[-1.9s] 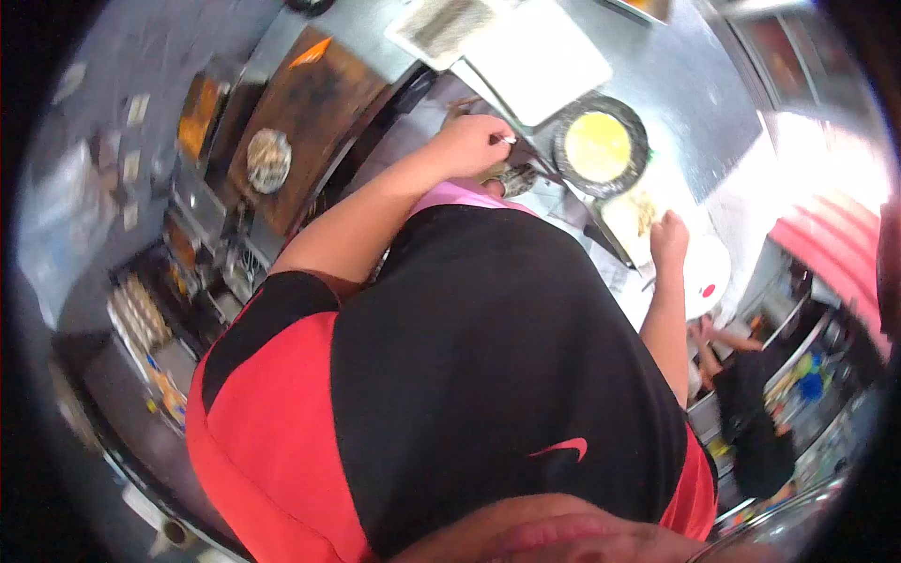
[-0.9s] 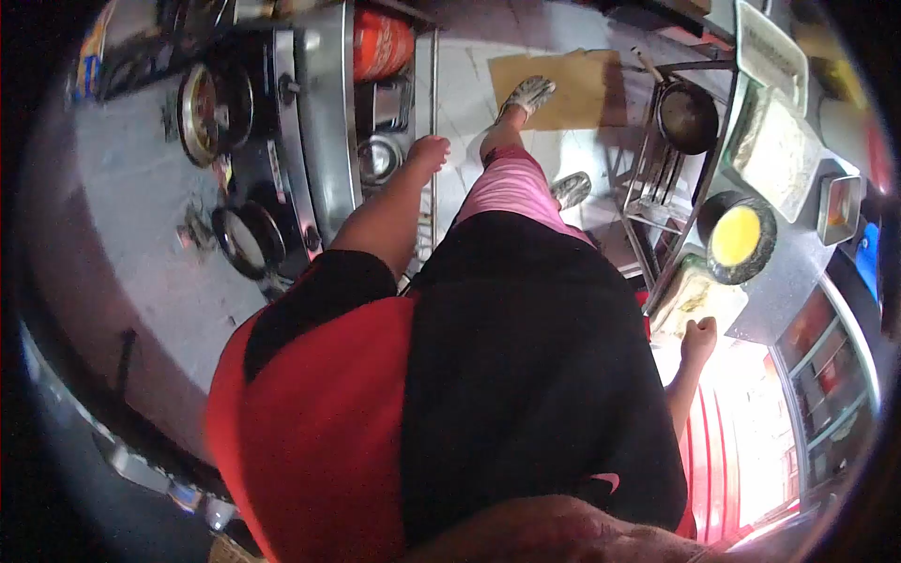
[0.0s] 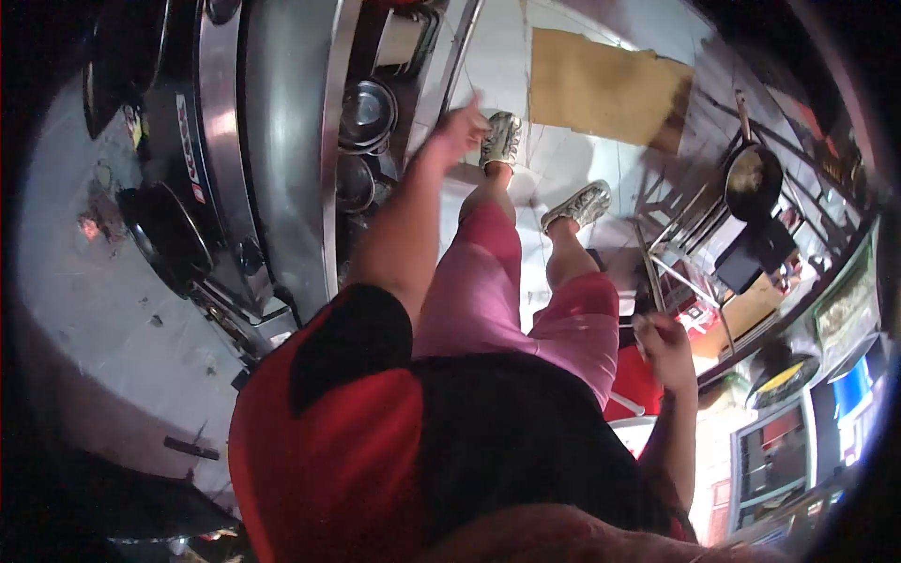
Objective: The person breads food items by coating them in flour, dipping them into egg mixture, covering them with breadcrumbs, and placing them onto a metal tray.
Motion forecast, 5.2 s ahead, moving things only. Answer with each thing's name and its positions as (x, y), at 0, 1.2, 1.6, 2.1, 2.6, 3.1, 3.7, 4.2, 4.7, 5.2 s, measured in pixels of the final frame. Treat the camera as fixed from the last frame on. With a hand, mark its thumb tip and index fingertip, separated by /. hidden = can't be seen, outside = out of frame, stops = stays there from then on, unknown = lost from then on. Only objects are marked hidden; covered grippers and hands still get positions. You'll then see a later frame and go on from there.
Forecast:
deep rectangular steel pan: (401, 39) (383, 41) (522, 45) (599, 78) (596, 87) stops
shallow steel tray: hidden hidden (384, 60) (384, 60) (392, 70) (400, 78) (364, 71) (578, 140) (748, 469) hidden
left hand: (476, 93)/(483, 126) (551, 162)/(539, 155) (545, 184)/(528, 178) (546, 188)/(540, 185) (535, 187)/(529, 183) (531, 188)/(529, 177) (558, 182)/(556, 165) (583, 166)/(573, 155) (604, 139)/(594, 124) (590, 134)/(582, 121)
right hand: (638, 322)/(638, 340) (377, 39)/(384, 42) (576, 67)/(578, 81) (631, 115)/(646, 122) (406, 57)/(402, 51) (389, 56)/(385, 53) (379, 63)/(383, 55) (615, 185)/(626, 173) (712, 488)/(718, 490) (746, 445)/(752, 447)

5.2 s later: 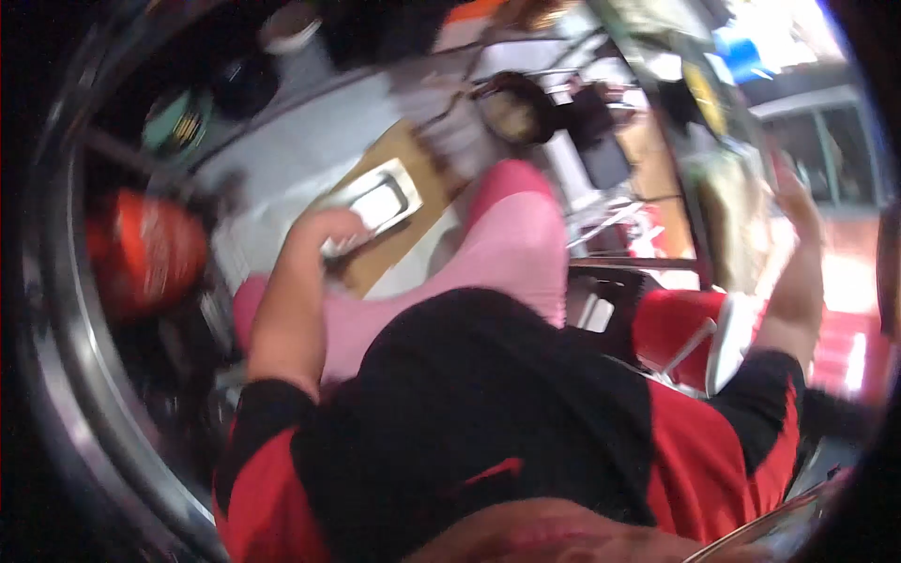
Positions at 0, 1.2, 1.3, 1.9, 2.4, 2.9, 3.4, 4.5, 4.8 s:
deep rectangular steel pan: (373, 204) (347, 219) (346, 220) (241, 280) (164, 341) (149, 291) hidden hidden hidden
coated shrimp: hidden hidden hidden hidden hidden hidden (761, 205) (802, 160) (838, 141)
left hand: (368, 238)/(357, 238) (387, 280)/(381, 282) (401, 286)/(397, 284) (387, 299)/(381, 303) (363, 280)/(363, 273) (346, 243)/(350, 247) (182, 218)/(184, 233) outside outside
right hand: (777, 175)/(780, 167) (380, 201)/(403, 205) (382, 209)/(403, 211) (273, 207)/(281, 214) (173, 324)/(193, 322) (343, 208)/(364, 213) (781, 227)/(774, 230) (790, 201)/(787, 206) (817, 187)/(815, 195)

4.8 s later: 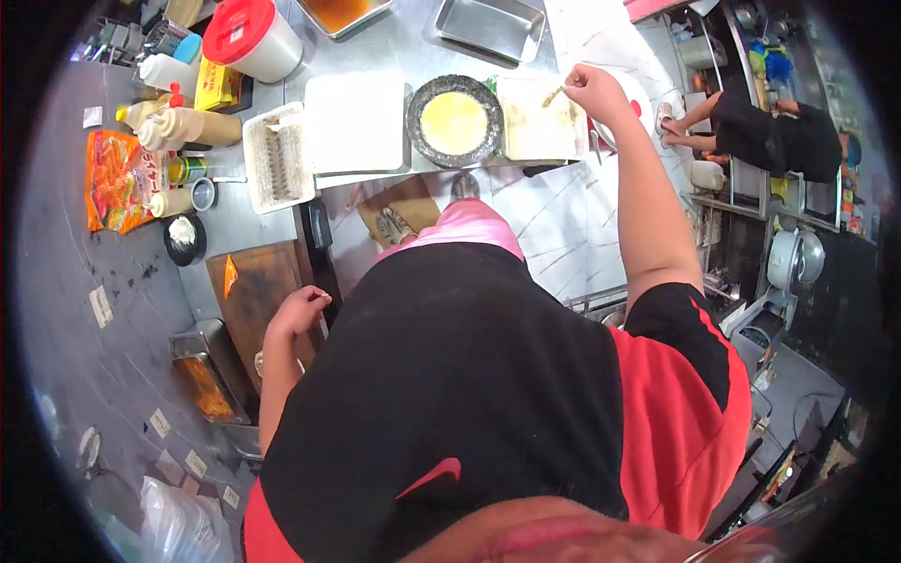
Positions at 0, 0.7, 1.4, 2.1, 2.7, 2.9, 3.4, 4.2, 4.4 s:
shallow steel tray: (489, 25) (489, 25) (489, 24) (484, 44) stops
coated shrimp: (553, 96) outside outside outside (451, 16) (447, 29) (444, 44) stops
left hand: (328, 299)/(325, 303) (375, 284)/(375, 290) (377, 264)/(376, 267) (374, 276)/(375, 280) (376, 290)/(376, 294) (375, 283)/(374, 287) (304, 195)/(299, 203) (338, 133)/(334, 132) (333, 130)/(332, 126)
right hand: (568, 90)/(572, 86) (473, 5)/(469, 6) (475, 52)/(467, 49) (463, 44)/(464, 42) (442, 49)/(450, 55) (442, 51)/(456, 57) (524, 85)/(535, 88) (538, 155)/(545, 159) (542, 153)/(549, 156)

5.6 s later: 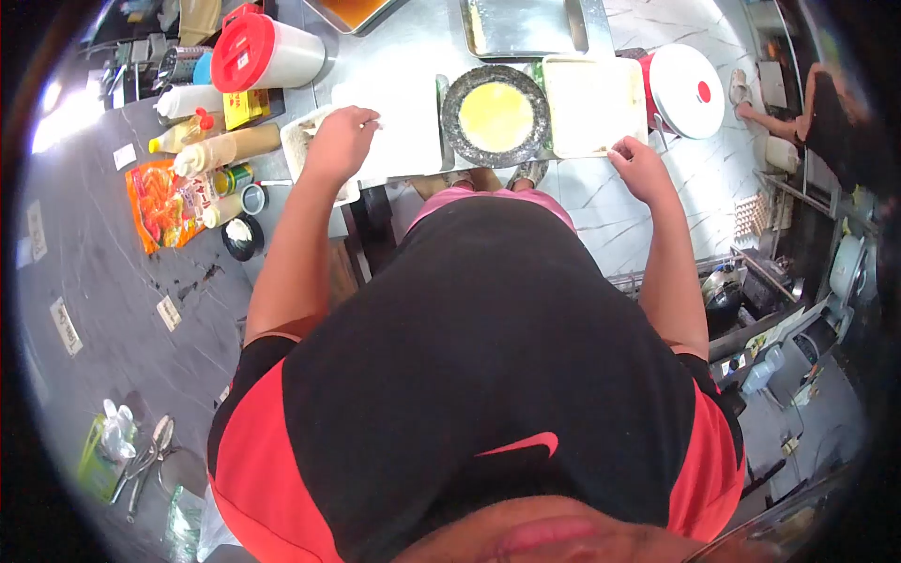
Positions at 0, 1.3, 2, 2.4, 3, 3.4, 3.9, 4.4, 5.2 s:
coated shrimp: (373, 125) (495, 120) (387, 140) (382, 149) (383, 141) (384, 135) stops
left hand: (373, 125)/(373, 116) (491, 122)/(484, 114) (386, 136)/(385, 134) (379, 154)/(379, 146) (376, 132)/(370, 111) (381, 137)/(402, 110) (379, 130)/(382, 121) (394, 148)/(397, 117) (385, 141)/(379, 126)
right hand: (611, 154)/(616, 154) (616, 157)/(621, 154) (591, 150)/(597, 150) (586, 156)/(593, 154) (586, 161)/(593, 160) (584, 160)/(592, 158) (586, 165)/(594, 164) stops

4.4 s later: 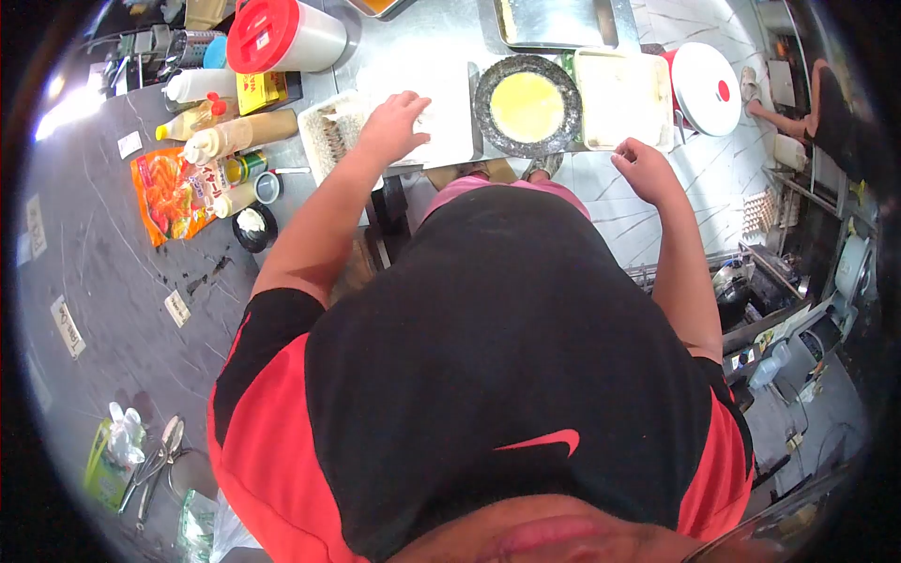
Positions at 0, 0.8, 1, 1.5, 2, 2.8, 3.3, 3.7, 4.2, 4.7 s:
coated shrimp: (416, 115) (414, 116) (407, 112) (410, 111) (401, 116) (499, 115) (522, 107) (530, 104) (545, 105) (558, 102)
left hand: (424, 135)/(428, 103) (413, 127)/(406, 112) (405, 119)/(401, 109) (404, 110)/(406, 100) (397, 122)/(397, 111) (489, 121)/(489, 107) (512, 109)/(511, 102) (523, 107)/(513, 97) (538, 107)/(524, 95) (552, 105)/(534, 92)
right hand: (614, 158)/(621, 157) (613, 158)/(620, 158) (614, 159)/(620, 157) (608, 160)/(616, 158) (604, 166)/(612, 166) (623, 160)/(627, 158) (647, 140)/(644, 134) (623, 124)/(612, 114) (602, 126)/(593, 89) (608, 111)/(602, 91)

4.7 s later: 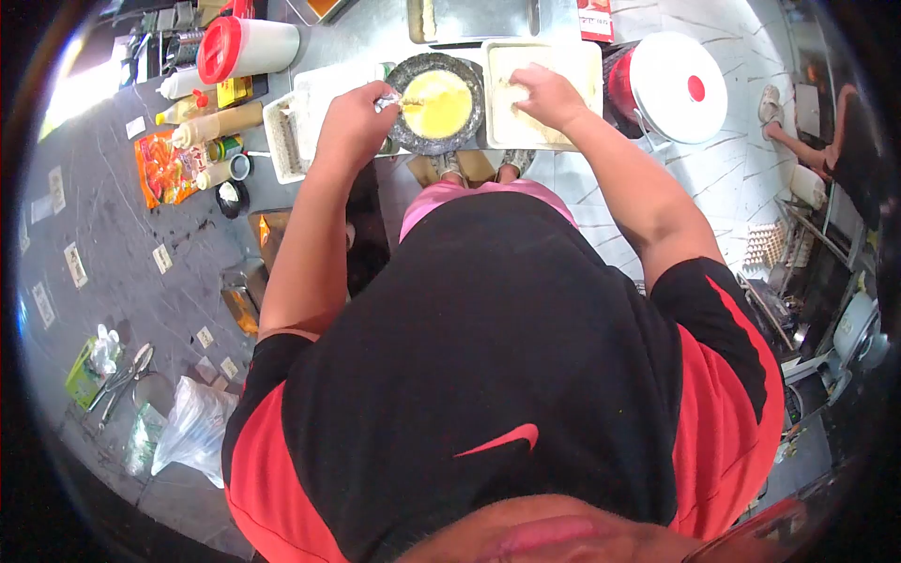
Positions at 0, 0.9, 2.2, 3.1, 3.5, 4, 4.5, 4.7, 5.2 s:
coated shrimp: (410, 103) (513, 94) hidden hidden (542, 93) (539, 94) (524, 75) (526, 78) (527, 91)
left hand: (395, 107)/(388, 95) (490, 95)/(493, 79) (413, 118)/(408, 106) (396, 115)/(393, 103) (393, 118)/(390, 107) (390, 119)/(387, 107) (390, 126)/(387, 116) (384, 132)/(382, 121) (374, 129)/(375, 118)
right hand: (516, 106)/(512, 84) (560, 95)/(555, 79) (529, 100)/(555, 76) (503, 110)/(514, 87) (542, 93)/(554, 79) (535, 108)/(543, 88) (538, 76)/(526, 72) (539, 79)/(530, 73) (537, 88)/(536, 82)

